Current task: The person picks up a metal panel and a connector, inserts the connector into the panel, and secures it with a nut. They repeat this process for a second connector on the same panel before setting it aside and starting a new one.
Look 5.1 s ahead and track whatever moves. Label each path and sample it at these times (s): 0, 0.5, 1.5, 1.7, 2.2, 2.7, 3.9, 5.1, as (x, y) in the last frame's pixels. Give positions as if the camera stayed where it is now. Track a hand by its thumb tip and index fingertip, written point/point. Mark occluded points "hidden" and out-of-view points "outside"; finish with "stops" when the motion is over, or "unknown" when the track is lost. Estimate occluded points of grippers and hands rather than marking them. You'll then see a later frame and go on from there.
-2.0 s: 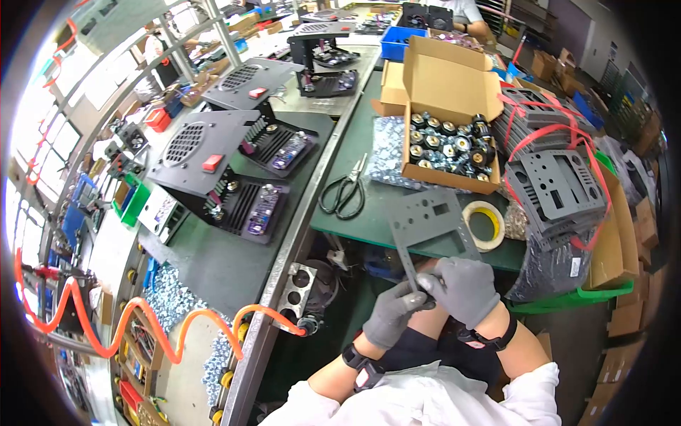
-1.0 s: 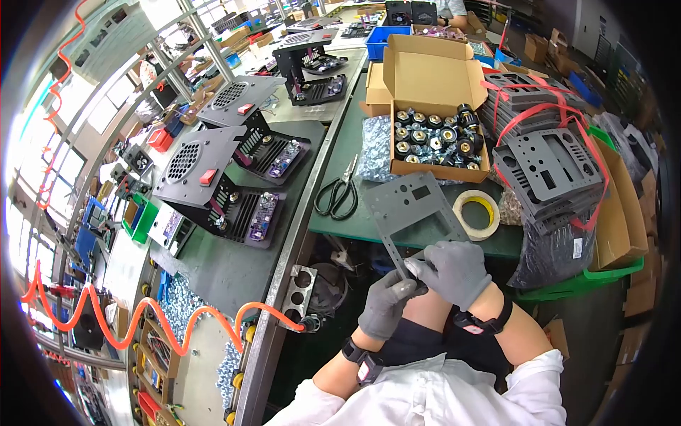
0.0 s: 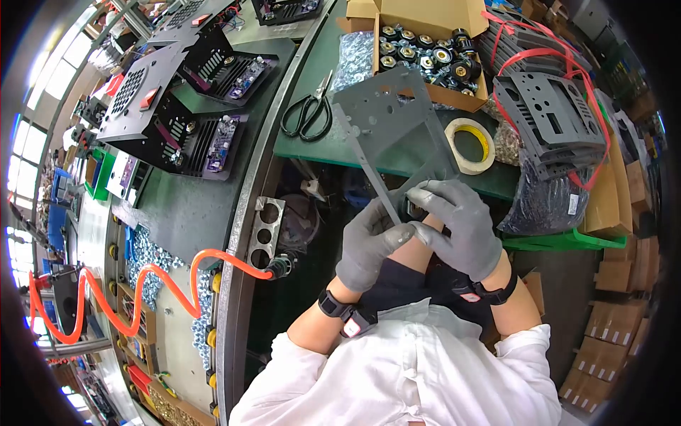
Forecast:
grey metal panel with cutouts: (396, 138) (404, 140) (411, 140) (407, 135) (404, 137) (399, 140) stops
black connector with hex nut: (411, 210) (421, 216) (427, 213) (426, 212) (422, 206) (410, 200) (370, 183) (370, 183)
left hand: (408, 228)/(404, 195) (415, 237)/(412, 203) (420, 237)/(417, 200) (422, 237)/(418, 199) (416, 232)/(415, 198) (400, 219)/(405, 195) (334, 182)/(346, 177) (448, 197)/(450, 176)
right hand: (422, 225)/(419, 190) (424, 229)/(424, 201) (429, 228)/(431, 193) (430, 233)/(428, 196) (433, 240)/(446, 202) (423, 223)/(435, 203) (430, 55)/(434, 35) (461, 150)/(448, 152)

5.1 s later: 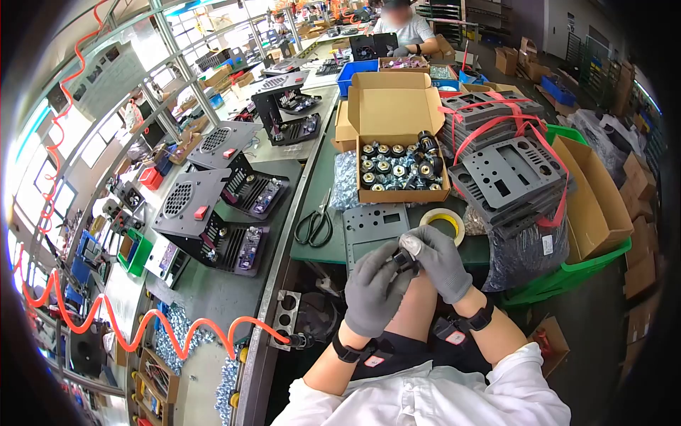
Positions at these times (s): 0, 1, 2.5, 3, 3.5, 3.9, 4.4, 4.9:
grey metal panel with cutouts: (377, 234) (377, 234) (377, 234) (377, 234) (377, 234) (377, 234) (377, 234) (378, 254)
black connector with brass socket: (402, 260) (382, 249) (400, 263) (397, 271) (403, 288) (402, 287) (399, 293) (406, 280)
hex nut with black washer: hidden (384, 245) hidden hidden (407, 282) (407, 284) (416, 270) (401, 295)
left hand: (407, 273)/(401, 258) (364, 254)/(384, 242) (380, 267)/(400, 258) (380, 275)/(399, 267) (387, 288)/(406, 277) (385, 289)/(406, 282) (384, 296)/(400, 291) (388, 287)/(402, 273)
right hand: (406, 240)/(402, 242) (404, 241)/(409, 219) (414, 266)/(410, 255) (411, 277)/(406, 266) (405, 299)/(410, 279) (414, 298)/(412, 283) (414, 286)/(419, 270) (403, 308)/(409, 293)

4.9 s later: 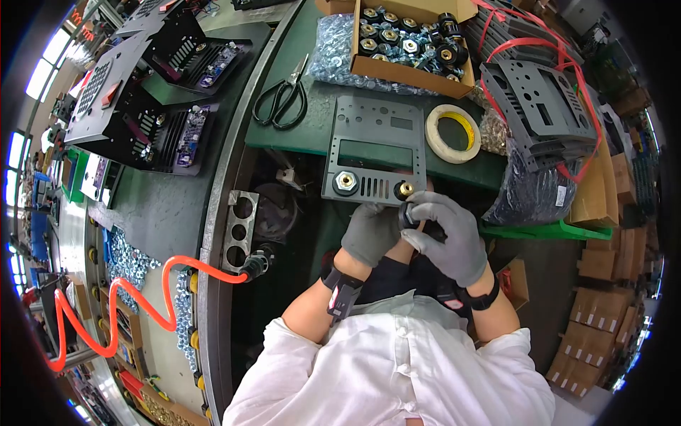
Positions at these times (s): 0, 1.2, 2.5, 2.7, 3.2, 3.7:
grey metal panel with cutouts: (377, 149) (383, 165) (367, 183) (374, 205) (362, 188) (357, 185)
black connector with hex nut: (345, 183) (368, 222) (387, 285) (398, 303) (393, 294) (392, 295)
black connector with brass socket: (404, 190) (428, 207) (445, 219) (438, 221) (435, 214) (442, 220)
hex nut with black washer: (408, 215) (430, 207) (454, 222) stops
left hand: (380, 195)/(400, 179) (415, 233)/(421, 228) (449, 253)/(452, 225) (449, 251)/(441, 214) (450, 254)/(439, 206) (457, 252)/(444, 197)
right hand: (408, 234)/(418, 215) (434, 223)/(435, 203) (449, 225)/(469, 226) (452, 224)/(472, 226) (445, 240)/(463, 206) (446, 238)/(468, 215)

